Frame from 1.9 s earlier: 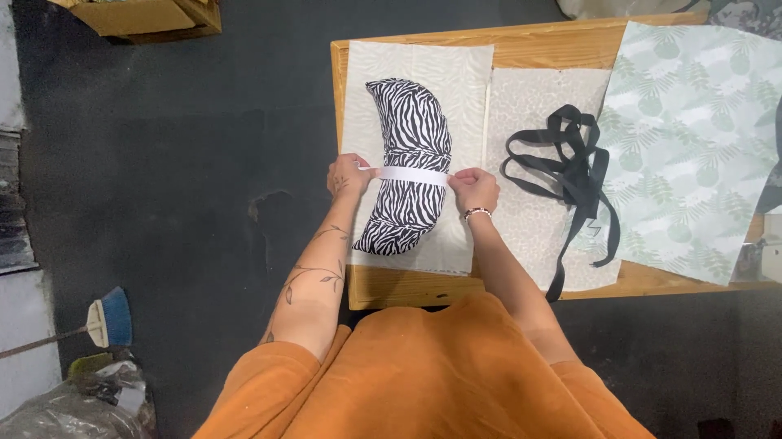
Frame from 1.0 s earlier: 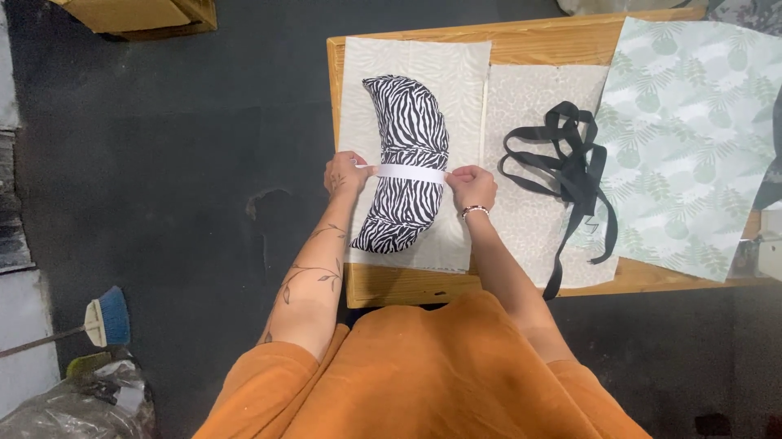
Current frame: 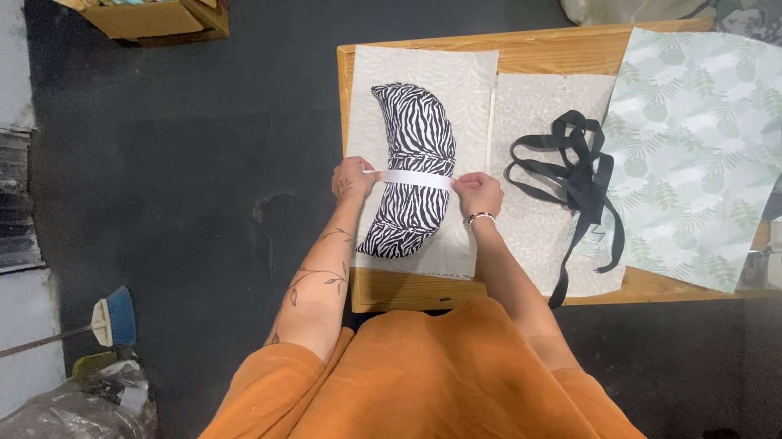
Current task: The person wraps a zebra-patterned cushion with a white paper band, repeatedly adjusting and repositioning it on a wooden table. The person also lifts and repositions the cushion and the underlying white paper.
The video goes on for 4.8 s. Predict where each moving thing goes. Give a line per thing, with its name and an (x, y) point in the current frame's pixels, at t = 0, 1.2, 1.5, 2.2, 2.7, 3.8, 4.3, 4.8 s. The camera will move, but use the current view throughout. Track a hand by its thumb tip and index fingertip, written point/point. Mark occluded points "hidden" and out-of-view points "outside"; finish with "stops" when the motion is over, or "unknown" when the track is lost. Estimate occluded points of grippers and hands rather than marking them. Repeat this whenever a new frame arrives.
zebra-patterned cushion: (418, 167) (418, 167) (418, 167) (418, 167) (418, 167) (545, 217) (546, 240) (546, 240)
right hand: (450, 186)/(459, 181) (451, 184)/(460, 181) (452, 185)/(460, 181) (452, 185)/(460, 182) (456, 177)/(459, 173) (477, 162)/(484, 161) (453, 178)/(461, 174) (451, 178)/(460, 175)

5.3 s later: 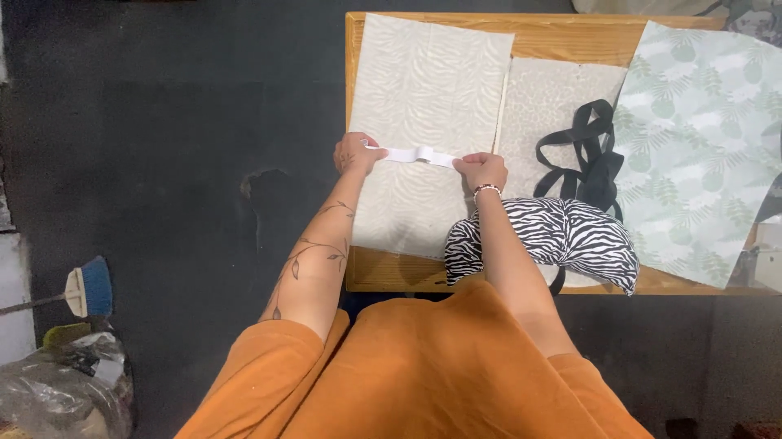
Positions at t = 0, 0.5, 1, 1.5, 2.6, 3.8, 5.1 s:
zebra-patterned cushion: (544, 232) (544, 232) (544, 232) (544, 232) (544, 232) (544, 232) (426, 144)
right hand: (454, 164)/(464, 161) (454, 164)/(463, 161) (454, 163)/(463, 161) (454, 164)/(463, 162) (455, 164)/(464, 162) (476, 155)/(480, 154) (457, 160)/(462, 157)

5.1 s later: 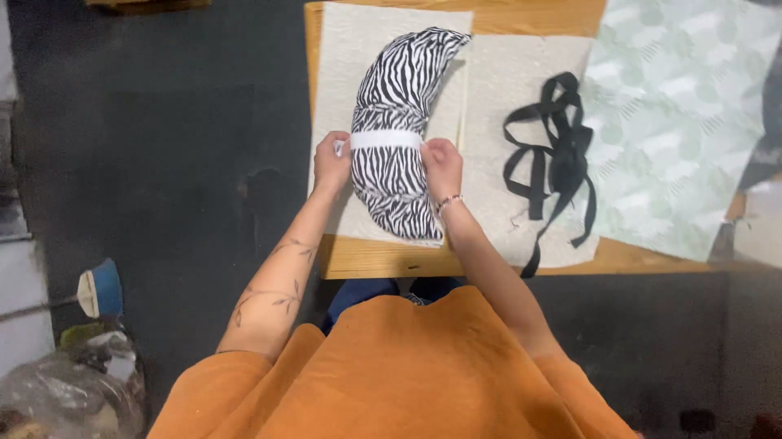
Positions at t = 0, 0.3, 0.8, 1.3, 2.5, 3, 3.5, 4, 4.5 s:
zebra-patterned cushion: (390, 129) (370, 126) stops
right hand: (424, 143)/(429, 141) (413, 148)/(417, 146) (419, 148)/(425, 145) (419, 149)/(428, 146) (418, 150)/(436, 151) (419, 151)/(436, 153) (419, 151)/(436, 153) (417, 150)/(435, 152) (408, 150)/(426, 151)

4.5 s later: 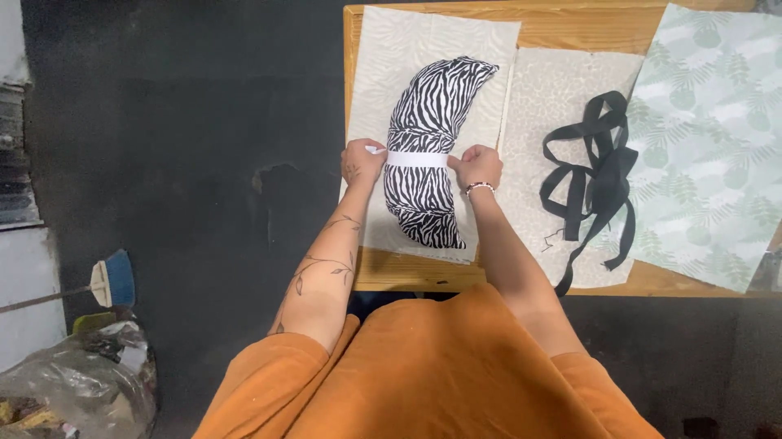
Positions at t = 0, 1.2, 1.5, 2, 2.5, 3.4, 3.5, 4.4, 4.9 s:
white band: (415, 159) (344, 147) (383, 138) (428, 149) (430, 150) (423, 150) stops
right hand: (443, 163)/(461, 165) (339, 162)/(351, 128) (382, 157)/(387, 128) (471, 155)/(470, 145) (472, 152)/(475, 151) (455, 156)/(456, 157) (453, 156)/(452, 156) (459, 156)/(461, 158) (457, 158)/(461, 160)

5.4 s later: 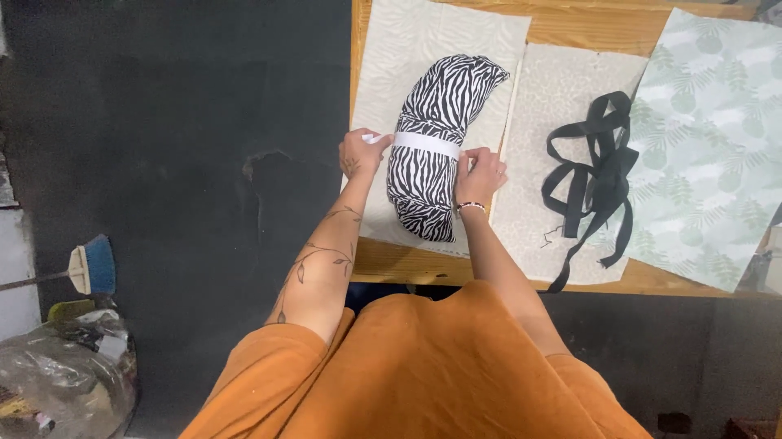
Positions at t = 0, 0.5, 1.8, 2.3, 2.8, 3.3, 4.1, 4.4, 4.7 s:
white band: (425, 143) (451, 136) (585, 216) (563, 204) (604, 207) (548, 205) (463, 184) (426, 141) (427, 144)
left hand: (390, 137)/(382, 139) (410, 155)/(397, 150) (583, 226)/(584, 204) (488, 238)/(478, 243) (598, 223)/(608, 207) (497, 228)/(497, 214) (398, 188)/(395, 178) (364, 124)/(356, 119) (372, 139)/(366, 132)
right hand: (462, 154)/(469, 158) (524, 151)/(529, 147) (653, 169)/(649, 163) (658, 172)/(652, 168) (638, 190)/(626, 180) (620, 192)/(622, 175) (533, 176)/(533, 167) (486, 154)/(496, 145) (480, 160)/(486, 156)

